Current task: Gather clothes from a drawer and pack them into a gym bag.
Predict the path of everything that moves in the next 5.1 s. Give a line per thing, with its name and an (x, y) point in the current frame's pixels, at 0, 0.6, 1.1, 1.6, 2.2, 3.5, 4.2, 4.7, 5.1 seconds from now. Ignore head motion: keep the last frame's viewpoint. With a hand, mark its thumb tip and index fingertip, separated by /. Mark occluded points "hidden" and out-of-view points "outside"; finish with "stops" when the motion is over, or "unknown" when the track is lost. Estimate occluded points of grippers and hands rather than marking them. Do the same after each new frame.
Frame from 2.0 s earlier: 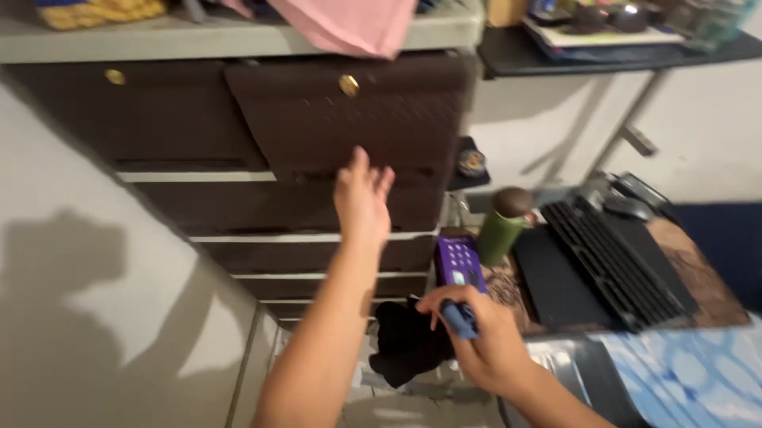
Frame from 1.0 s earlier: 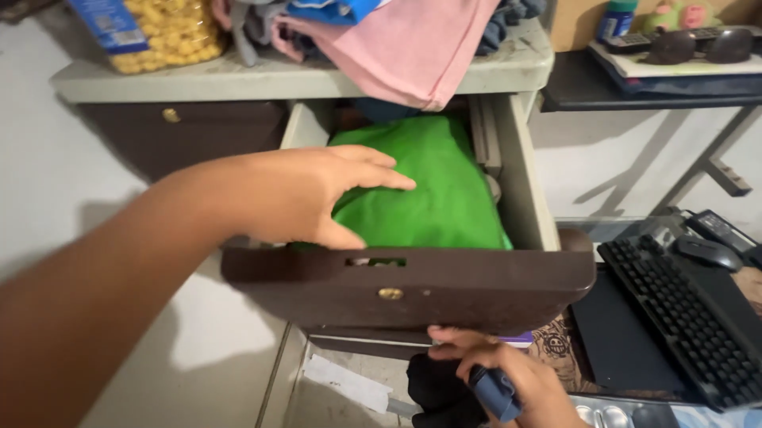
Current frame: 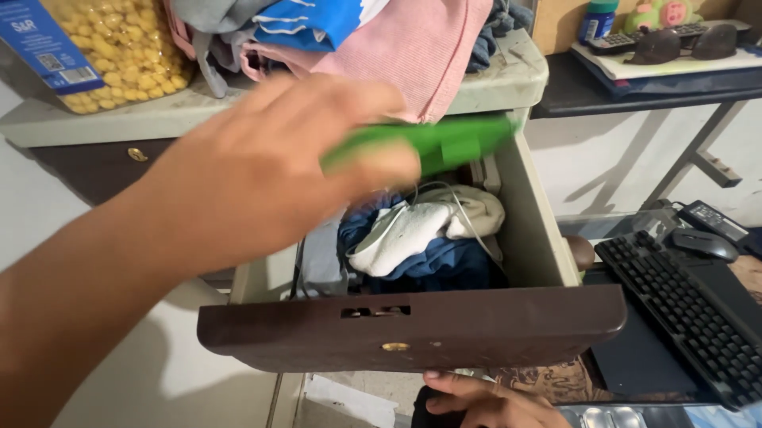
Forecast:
brown-fronted plastic drawer: (407, 316) (407, 316) (407, 316) (407, 316) (407, 316) (407, 316) (407, 316) (370, 199) (440, 171)
green fabric bag: (417, 143) (371, 176) (385, 149) (389, 239) (389, 239) (389, 239) (389, 239) (389, 239) hidden
light blue underwear: (374, 132) (374, 132) (374, 132) (374, 132) hidden hidden (278, 403) (387, 261) (430, 240)
bundle of dark navy and grey underwear: (433, 411) (419, 414) (434, 420) (451, 427) (445, 421) outside outside (461, 398) outside
left hand: (359, 175)/(398, 164) (411, 273)/(453, 197) (415, 257)/(438, 233) (424, 293)/(430, 245) (443, 215)/(434, 212) (419, 141)/(397, 129) (244, 393)/(226, 334) (356, 234)/(355, 225) (410, 239)/(406, 237)
right hand: (497, 382)/(459, 365) (462, 410)/(446, 389) outside (496, 389)/(447, 387) outside/(460, 415) outside/(472, 425) (478, 427)/(466, 410) (479, 335)/(472, 326) outside

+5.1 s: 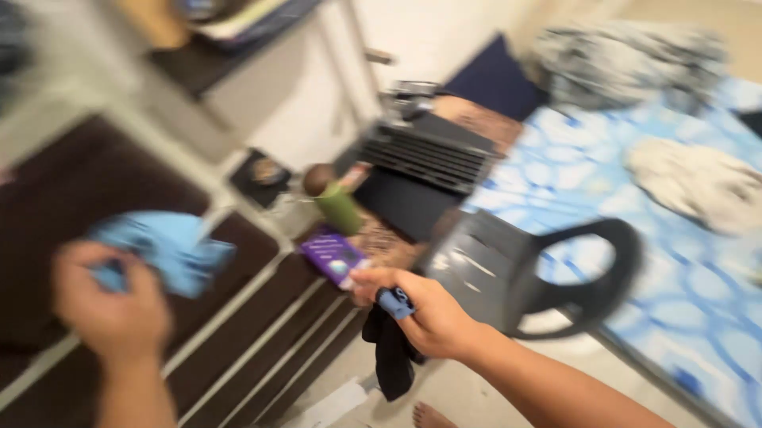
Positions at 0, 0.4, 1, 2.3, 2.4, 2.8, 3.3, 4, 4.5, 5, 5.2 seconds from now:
light blue underwear: (164, 250) (733, 305) outside hidden outside outside outside outside outside outside outside
bundle of dark navy and grey underwear: (392, 339) (598, 352) outside outside outside outside outside outside outside outside outside
left hand: (134, 263)/(124, 265) (667, 303)/(701, 278) outside unknown
right hand: (394, 300)/(370, 288) outside outside unknown

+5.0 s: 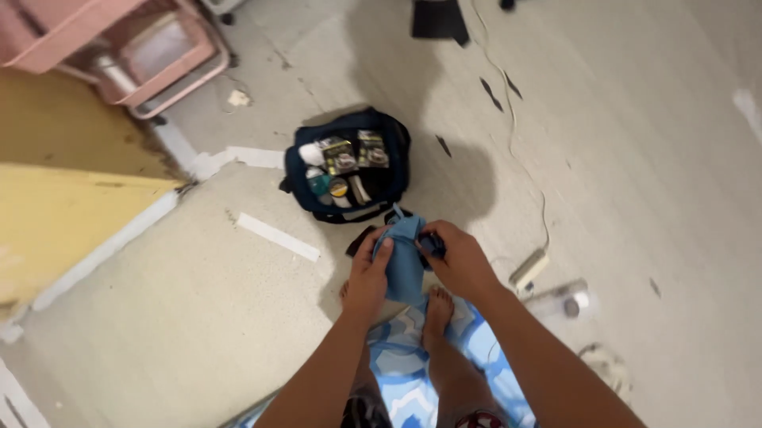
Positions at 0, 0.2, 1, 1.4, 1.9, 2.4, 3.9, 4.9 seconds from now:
light blue underwear: (402, 259) (407, 251) (368, 240) (349, 243) (358, 230) (364, 240) (331, 300) (328, 280)
bundle of dark navy and grey underwear: (431, 246) (434, 242) (463, 214) stops
left hand: (388, 238)/(391, 227) (393, 231)/(398, 222) (354, 231)/(356, 227) (315, 252)/(306, 245) (357, 238)/(365, 228) (360, 245)/(364, 236) (328, 275)/(325, 269) (259, 273)/(256, 271)
right hand: (423, 245)/(426, 229) (443, 255)/(442, 233) (388, 221)/(384, 223) (421, 249)/(426, 239) (424, 265)/(435, 237) (420, 259)/(430, 246) (335, 270)/(336, 263) (399, 237)/(400, 234)

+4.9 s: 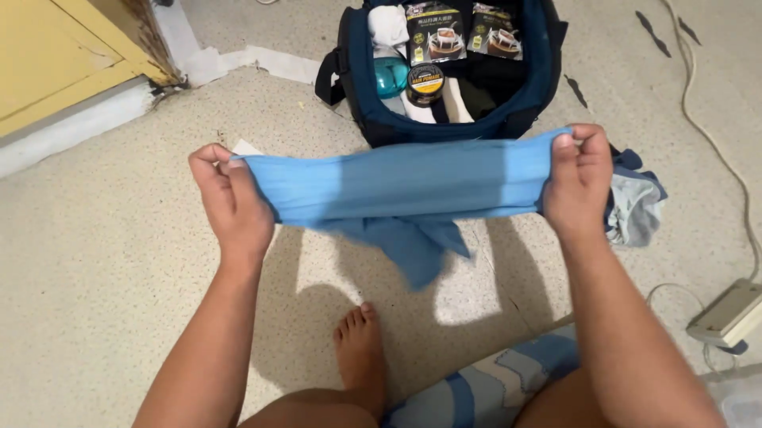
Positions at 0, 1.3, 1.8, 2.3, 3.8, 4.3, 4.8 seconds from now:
light blue underwear: (402, 193) (436, 196) (459, 243) (499, 204) (422, 167) (434, 205) (448, 207)
left hand: (235, 163)/(231, 156) (270, 155)/(272, 153) (447, 219)/(450, 181) (375, 226)/(376, 215) (241, 148)/(260, 153) (283, 154)/(305, 169) (256, 140)/(274, 159)
right hand: (578, 135)/(575, 135) (606, 154)/(601, 160) (460, 205)/(460, 212) (630, 129)/(619, 144) (592, 147)/(579, 153) (591, 166)/(573, 184) (647, 164)/(617, 179)

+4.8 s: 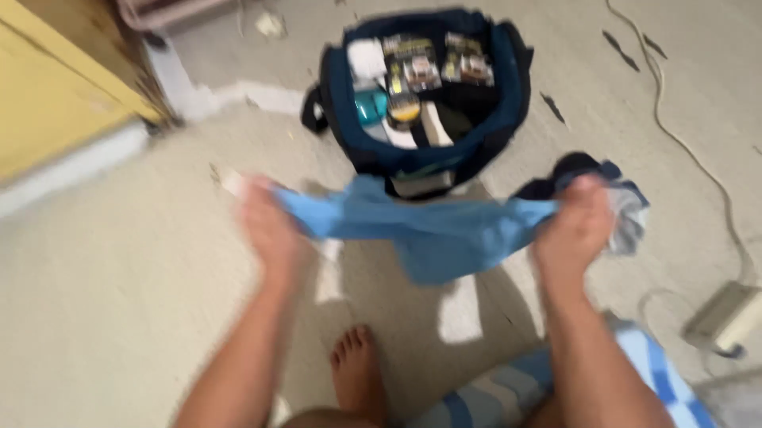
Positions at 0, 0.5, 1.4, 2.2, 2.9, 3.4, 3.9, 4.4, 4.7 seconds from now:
light blue underwear: (423, 228) (424, 212) (476, 213) (415, 199) (428, 267) (473, 240) (411, 243) (406, 216) (433, 220)
left hand: (240, 173)/(259, 190) (315, 178)/(330, 172) (336, 218)/(337, 209) (243, 175)/(263, 185) (395, 208)/(397, 206) (379, 254)/(375, 246) (284, 219)/(297, 220) (266, 197)/(287, 219) (241, 192)/(266, 207)
right hand: (611, 178)/(587, 192) (538, 185)/(537, 183) (619, 152)/(612, 171) (582, 184)/(576, 188) (460, 228)/(467, 189) (566, 159)/(557, 179) (560, 199)/(546, 211) (575, 188)/(547, 207) (598, 178)/(574, 196)

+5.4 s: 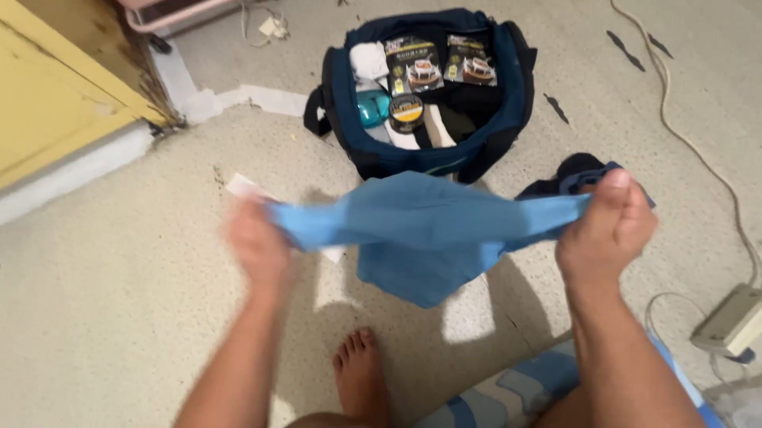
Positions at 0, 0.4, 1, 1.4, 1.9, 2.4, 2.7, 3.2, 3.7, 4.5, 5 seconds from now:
light blue underwear: (426, 232) (430, 225) (408, 231) (411, 254) (390, 237) (411, 266) (427, 261) (393, 239) (406, 263) (534, 237) (420, 223)
left hand: (225, 184)/(250, 203) (257, 181)/(273, 189) (376, 224)/(378, 215) (393, 241)/(399, 225) (323, 197)/(329, 191) (332, 199)/(340, 198) (338, 204)/(346, 201) (403, 232)/(389, 207) (385, 229)/(360, 201) (418, 291)/(418, 284) (290, 227)/(289, 201)
right hand: (619, 179)/(588, 205) (603, 184)/(587, 190) (433, 252)/(413, 234) (423, 243)/(413, 231) (455, 249)/(469, 235) (470, 301)/(491, 307) (520, 267)/(538, 276) (415, 248)/(409, 223) (402, 236)/(406, 224) (632, 147)/(652, 142) (562, 178)/(563, 177)

